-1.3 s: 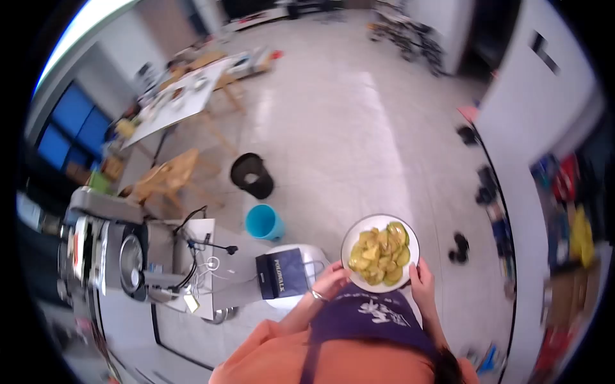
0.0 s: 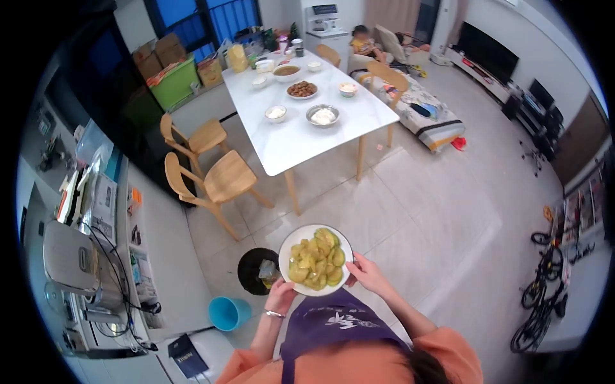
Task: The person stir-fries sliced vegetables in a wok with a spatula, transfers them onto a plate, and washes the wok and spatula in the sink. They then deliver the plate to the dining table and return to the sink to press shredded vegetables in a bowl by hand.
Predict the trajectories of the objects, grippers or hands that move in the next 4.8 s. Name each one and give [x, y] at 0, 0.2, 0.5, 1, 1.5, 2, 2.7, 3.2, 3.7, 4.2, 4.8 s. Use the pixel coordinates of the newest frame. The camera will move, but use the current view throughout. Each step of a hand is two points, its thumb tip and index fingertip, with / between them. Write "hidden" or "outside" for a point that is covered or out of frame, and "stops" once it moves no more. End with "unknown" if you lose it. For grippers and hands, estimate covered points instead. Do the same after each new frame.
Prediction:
white plate of stir-fried sliced vegetables: [316, 260] [307, 198] [296, 130] [283, 91] [275, 91] [280, 93] [275, 85] [275, 85] hidden hidden hidden
left hand: [293, 283]/[296, 272] [288, 223]/[291, 215] [280, 148]/[282, 148] [277, 103]/[276, 105] [273, 102]/[273, 103] [279, 103]/[278, 105] [276, 90]/[266, 92] [280, 345]/[271, 357] outside unknown
right hand: [348, 264]/[345, 255] [343, 196]/[340, 193] [348, 113]/[345, 113] [311, 98]/[312, 100] [319, 100]/[320, 100] [326, 96]/[327, 97] [317, 89]/[317, 88] [198, 206]/[187, 199] outside outside [97, 378]/[94, 375]

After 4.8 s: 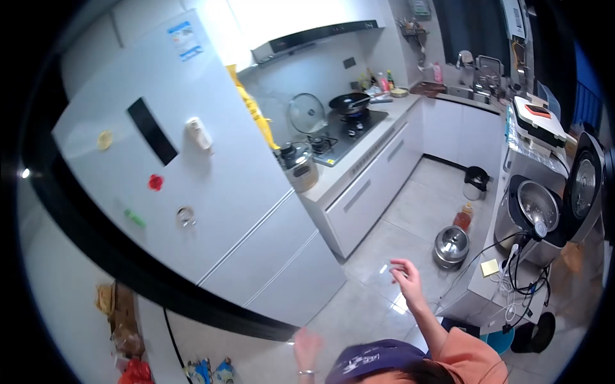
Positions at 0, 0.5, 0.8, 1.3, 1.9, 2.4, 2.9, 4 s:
steel bowl of shredded vegetables: [399, 92] [399, 92] [399, 92] [399, 92] [399, 92] [398, 93] [399, 92] [446, 77]
left hand: [314, 337]/[305, 330] [348, 199]/[346, 197] [384, 151]/[384, 150] [402, 114]/[401, 115] [409, 98]/[409, 101] [398, 94]/[393, 96] [398, 94]/[393, 94] [442, 79]/[440, 78]
right hand: [394, 271]/[393, 262] [384, 173]/[383, 168] [436, 164]/[436, 162] [427, 96]/[426, 96] [417, 91]/[417, 90] [398, 91]/[396, 88] [398, 92]/[395, 88] [443, 74]/[444, 70]

